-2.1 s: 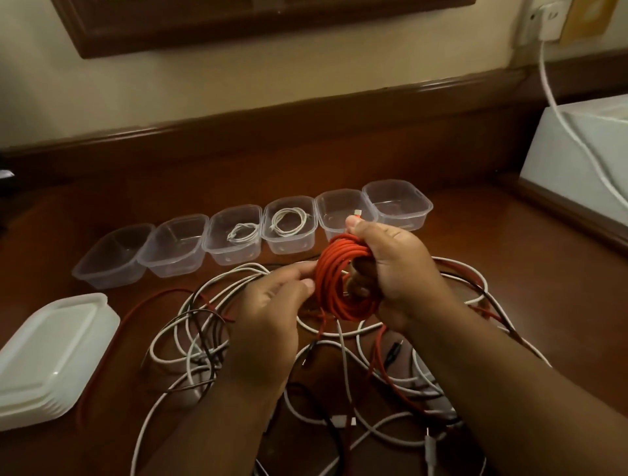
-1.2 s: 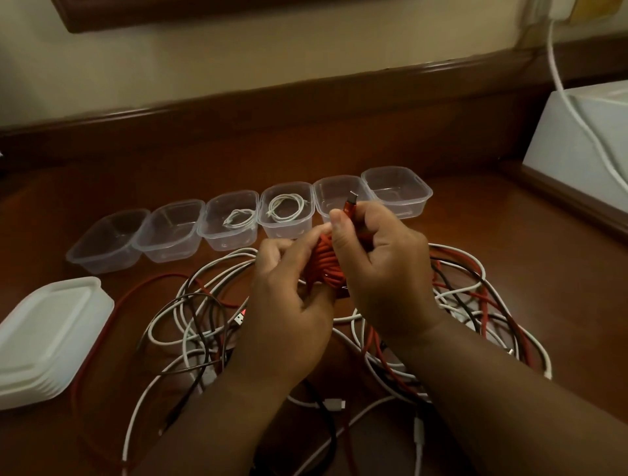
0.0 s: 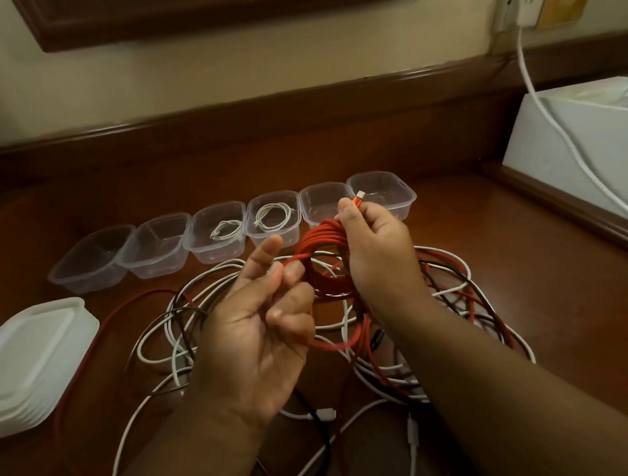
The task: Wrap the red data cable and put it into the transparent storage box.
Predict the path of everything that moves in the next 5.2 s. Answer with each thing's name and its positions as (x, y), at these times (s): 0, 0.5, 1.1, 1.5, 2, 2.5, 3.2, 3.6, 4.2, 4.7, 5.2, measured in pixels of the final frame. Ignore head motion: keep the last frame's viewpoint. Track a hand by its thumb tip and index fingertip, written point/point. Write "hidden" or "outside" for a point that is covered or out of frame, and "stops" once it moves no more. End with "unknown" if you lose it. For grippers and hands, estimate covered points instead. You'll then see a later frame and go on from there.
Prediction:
red data cable: (326, 259) (335, 246) (300, 260) (312, 244) (303, 250) (292, 269) (294, 271) (303, 261) (317, 250) (319, 245) (323, 243)
left hand: (290, 265)/(289, 236) (285, 250)/(299, 250) (227, 232)/(241, 233) (284, 256)/(298, 252) (292, 265)/(315, 260) (305, 290)/(326, 265) (299, 281)/(316, 261) (305, 291)/(317, 270) (305, 280)/(291, 261) (307, 281)/(296, 272) (300, 267)/(307, 284)
right hand: (346, 202)/(330, 231) (351, 194)/(358, 226) (322, 201)/(321, 220) (340, 184)/(343, 213) (317, 218)/(320, 214) (280, 259)/(300, 229) (279, 269)/(297, 235) (297, 239)/(317, 223) (309, 229)/(332, 217) (326, 216)/(343, 212) (335, 206)/(335, 215)

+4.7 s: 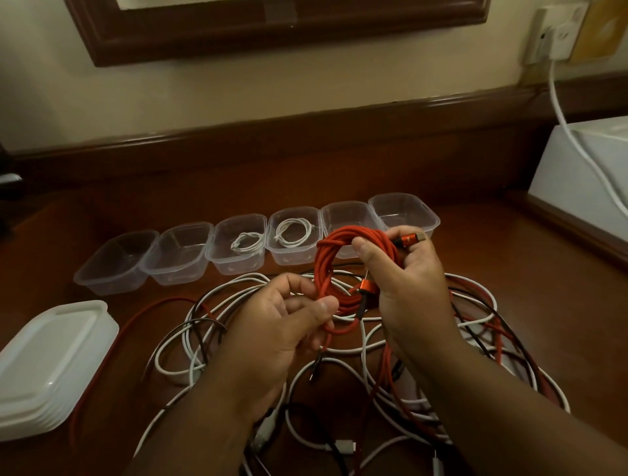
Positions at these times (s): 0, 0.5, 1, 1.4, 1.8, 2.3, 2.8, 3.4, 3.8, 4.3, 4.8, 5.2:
red data cable: (349, 270) (353, 267) (334, 251) (324, 255) (315, 254) (320, 251) (328, 249) (310, 261) (308, 268) (334, 316) (332, 356) (331, 357)
left hand: (337, 307)/(324, 295) (331, 292)/(337, 310) (297, 273)/(318, 264) (302, 284)/(323, 274) (298, 278)/(309, 264) (306, 274)/(317, 261) (318, 278)/(322, 270) (311, 288)/(295, 268) (318, 290)/(289, 263) (313, 281)/(292, 256) (315, 328)/(322, 321) (308, 327)/(310, 334)
right hand: (358, 241)/(373, 237) (367, 230)/(364, 239) (351, 247)/(344, 242) (330, 266)/(338, 250) (329, 267)/(331, 254) (333, 267)/(324, 258) (342, 265)/(323, 257) (329, 274)/(307, 282) (332, 262)/(356, 236) (330, 300)/(326, 282) (322, 337)/(316, 327) (318, 338)/(309, 328)

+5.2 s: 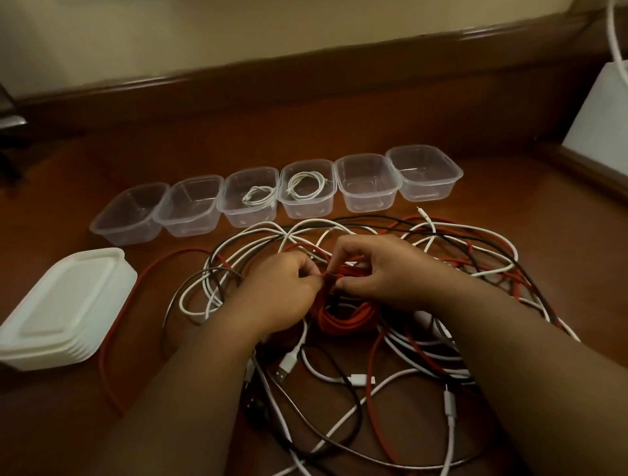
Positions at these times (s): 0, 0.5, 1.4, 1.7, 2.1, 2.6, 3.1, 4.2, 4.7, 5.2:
red data cable: (344, 302) (346, 300) (348, 299) (348, 293) (350, 284) (355, 285) (332, 281) hidden outside (281, 296)
left hand: (322, 274)/(324, 281) (321, 270)/(331, 275) (323, 264)/(329, 268) (318, 257)/(326, 261) (324, 243)/(331, 255) (327, 237)/(335, 246) (318, 221)/(320, 230) unknown
right hand: (332, 284)/(324, 273) (334, 278)/(326, 266) (340, 279)/(331, 267) (340, 263)/(330, 260) (339, 248)/(337, 248) (339, 256)/(348, 245) (324, 235)/(319, 230) unknown

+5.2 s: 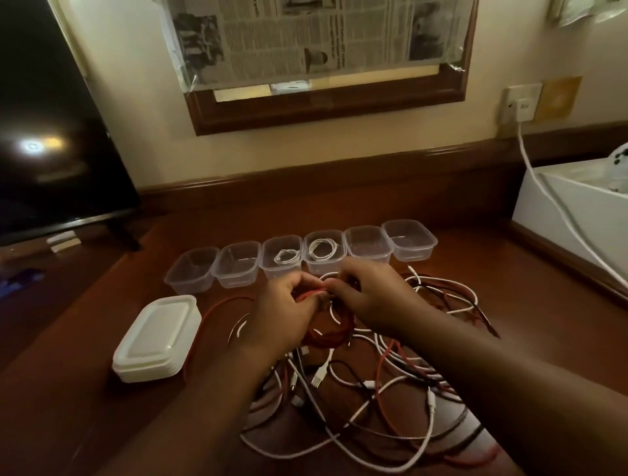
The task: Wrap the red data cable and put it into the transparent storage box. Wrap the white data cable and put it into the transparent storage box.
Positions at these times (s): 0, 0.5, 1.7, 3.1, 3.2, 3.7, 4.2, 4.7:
red data cable: (327, 317) (295, 264) (242, 261) (231, 263) stops
white data cable: hidden hidden hidden (310, 210) (307, 206) (284, 209) (277, 210) (295, 176)
tangle of white, red and black cables: (358, 368) (358, 368) (358, 368) (350, 349) (351, 346) (334, 348) (324, 358) (331, 356)
left hand: (324, 291)/(327, 284) (285, 258)/(283, 247) (232, 252)/(230, 255) (276, 271)/(280, 271) (274, 256)/(277, 258) (259, 221)/(263, 222) (270, 238)/(267, 234) (273, 254)/(273, 244)
right hand: (324, 282)/(336, 286) (305, 254)/(300, 253) (272, 279)/(272, 265) (318, 186)/(317, 208) (314, 183)/(311, 211) (298, 236)/(306, 245) (264, 225)/(260, 228) (274, 183)/(265, 190)

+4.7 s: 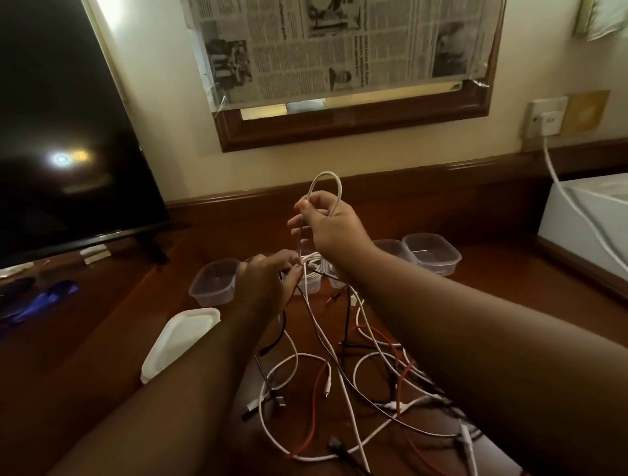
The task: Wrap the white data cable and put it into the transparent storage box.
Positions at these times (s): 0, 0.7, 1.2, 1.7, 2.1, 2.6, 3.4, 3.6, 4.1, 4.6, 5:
white data cable: (324, 194) (380, 177) (370, 175) (314, 221) (312, 229) (348, 185) (322, 240) (321, 221) (367, 144) (326, 232) (352, 204)
tangle of white, red and black cables: (353, 373) (360, 366) (366, 370) (368, 370) (366, 373) (367, 367) (371, 367) (370, 367) (371, 368) (380, 359) (389, 354)
left hand: (297, 270)/(298, 260) (294, 279)/(303, 277) (332, 269)/(328, 261) (314, 268)/(315, 262) (317, 270)/(315, 265) (324, 263)/(318, 256) (315, 254)/(312, 254) (323, 265)/(315, 264) (320, 276)/(314, 276) (316, 251)/(310, 264) (330, 268)/(327, 275)
right hand: (303, 202)/(294, 208) (364, 166)/(354, 169) (349, 166)/(337, 172) (317, 249)/(327, 238) (309, 237)/(318, 248) (328, 184)/(314, 204) (327, 264)/(342, 256) (315, 230)/(325, 242) (340, 129)/(332, 155) (327, 251)/(335, 256) (339, 208)/(329, 223)

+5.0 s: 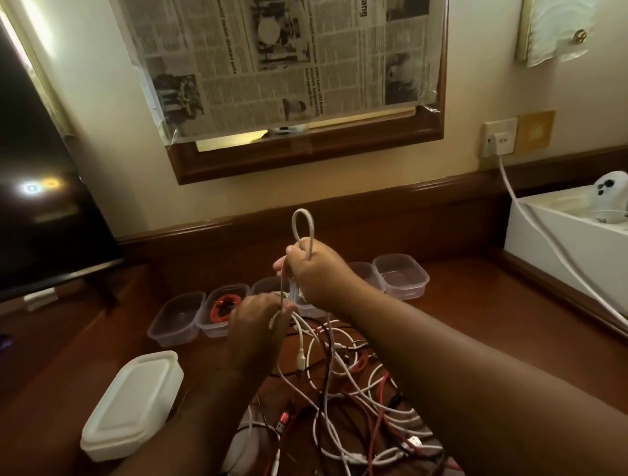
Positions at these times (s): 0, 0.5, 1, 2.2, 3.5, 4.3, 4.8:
white data cable: (301, 240) (290, 250) (300, 253) (315, 219) (315, 291) (317, 379) (276, 462)
tangle of white, red and black cables: (348, 398) (340, 368) (348, 363) (336, 367) outside stops
left hand: (287, 305)/(287, 310) (296, 302)/(297, 302) (303, 294)/(304, 294) (304, 302)/(298, 307) (292, 280)/(307, 294) (274, 347)/(303, 361) (249, 374)/(293, 366)
right hand: (287, 245)/(279, 261) (291, 281)/(298, 261) (294, 249)/(305, 259) (290, 218)/(297, 234) (293, 324)/(317, 305) outside outside

